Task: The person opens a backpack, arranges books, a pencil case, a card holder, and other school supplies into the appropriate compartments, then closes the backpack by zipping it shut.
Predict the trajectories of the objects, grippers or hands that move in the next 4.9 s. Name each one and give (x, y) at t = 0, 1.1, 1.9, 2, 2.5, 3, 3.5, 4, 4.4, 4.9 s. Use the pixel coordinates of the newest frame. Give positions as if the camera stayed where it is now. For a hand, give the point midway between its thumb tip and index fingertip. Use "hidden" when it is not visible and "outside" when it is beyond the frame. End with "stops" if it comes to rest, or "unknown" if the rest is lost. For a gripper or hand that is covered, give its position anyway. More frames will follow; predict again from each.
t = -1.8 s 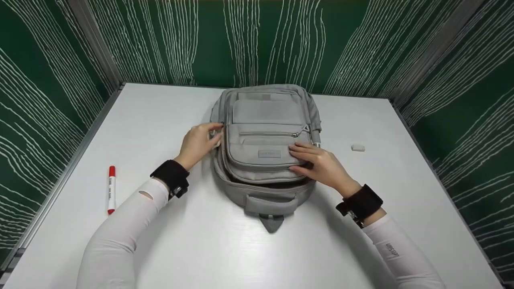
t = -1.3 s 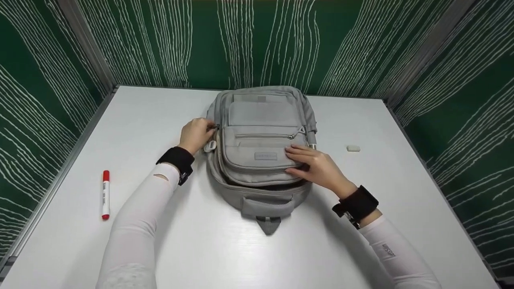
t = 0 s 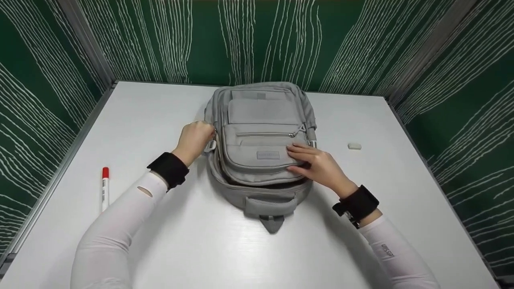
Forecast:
left hand: (222, 134) (226, 161) (241, 182) (246, 184) (257, 189) (255, 189) (254, 189) (244, 183) (242, 180) (249, 179)
right hand: (299, 159) (297, 159) (297, 159) (297, 159) (297, 159) (304, 177) (306, 176) (292, 179) (280, 179) (263, 177)

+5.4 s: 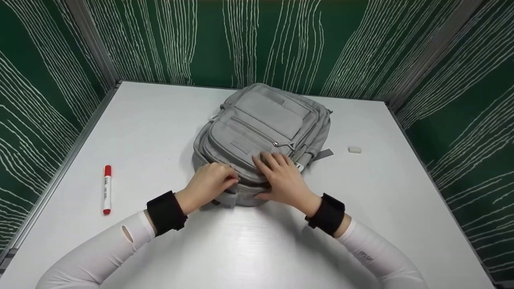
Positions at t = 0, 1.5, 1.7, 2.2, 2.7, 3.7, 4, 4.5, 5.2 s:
left hand: (248, 180) (245, 179) (242, 178) (238, 179) (240, 177) (239, 176) (238, 176) (231, 173) (242, 171)
right hand: (266, 176) (290, 153) (288, 155) (277, 156) (262, 154) (311, 151) (315, 153) (308, 161) (301, 167)

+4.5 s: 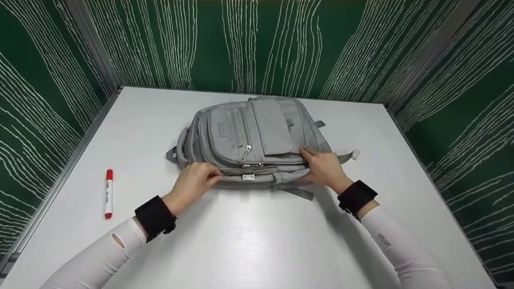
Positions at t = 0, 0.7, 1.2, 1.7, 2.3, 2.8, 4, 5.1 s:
left hand: (232, 177) (242, 174) (266, 174) (280, 175) (277, 179) (242, 146) (238, 157) (242, 161)
right hand: (308, 164) (301, 170) (301, 170) (301, 170) (301, 171) (301, 171) (306, 165) (311, 159)

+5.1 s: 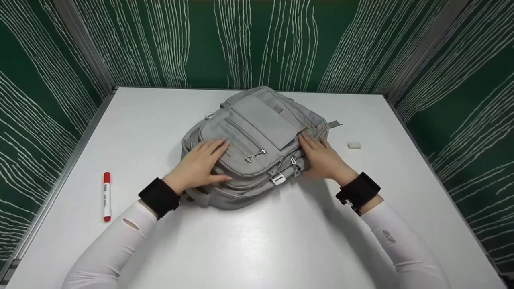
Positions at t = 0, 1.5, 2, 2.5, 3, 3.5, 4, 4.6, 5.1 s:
left hand: (240, 159) (258, 166) (266, 169) (263, 159) stops
right hand: (310, 155) (311, 148) (316, 141) (322, 135) (318, 137) (323, 145) (327, 149) (329, 164) (321, 178)

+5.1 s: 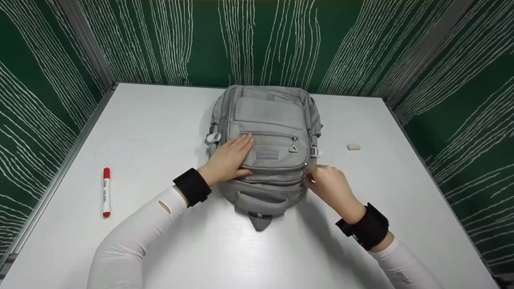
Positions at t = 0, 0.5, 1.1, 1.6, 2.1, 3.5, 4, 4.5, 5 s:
gray backpack: (263, 149) (263, 148) (263, 149) (263, 148) (266, 148) (272, 148) (272, 147) (264, 143) (258, 139)
right hand: (321, 178) (308, 183) (289, 183) (289, 182) (289, 182) (291, 184) (291, 183) (303, 172) (315, 159)

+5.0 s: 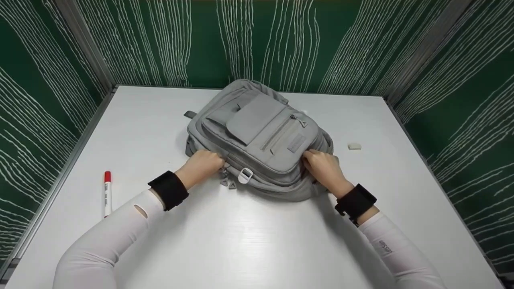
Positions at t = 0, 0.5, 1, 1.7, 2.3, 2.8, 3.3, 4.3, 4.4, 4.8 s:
left hand: (227, 165) (245, 177) (246, 176) (265, 180) (263, 181) (261, 182) (259, 181) (258, 180) (257, 179) (244, 173)
right hand: (316, 159) (324, 152) (326, 161) (327, 172) (307, 176) (283, 171) (282, 174) (313, 169) (312, 169) (304, 176)

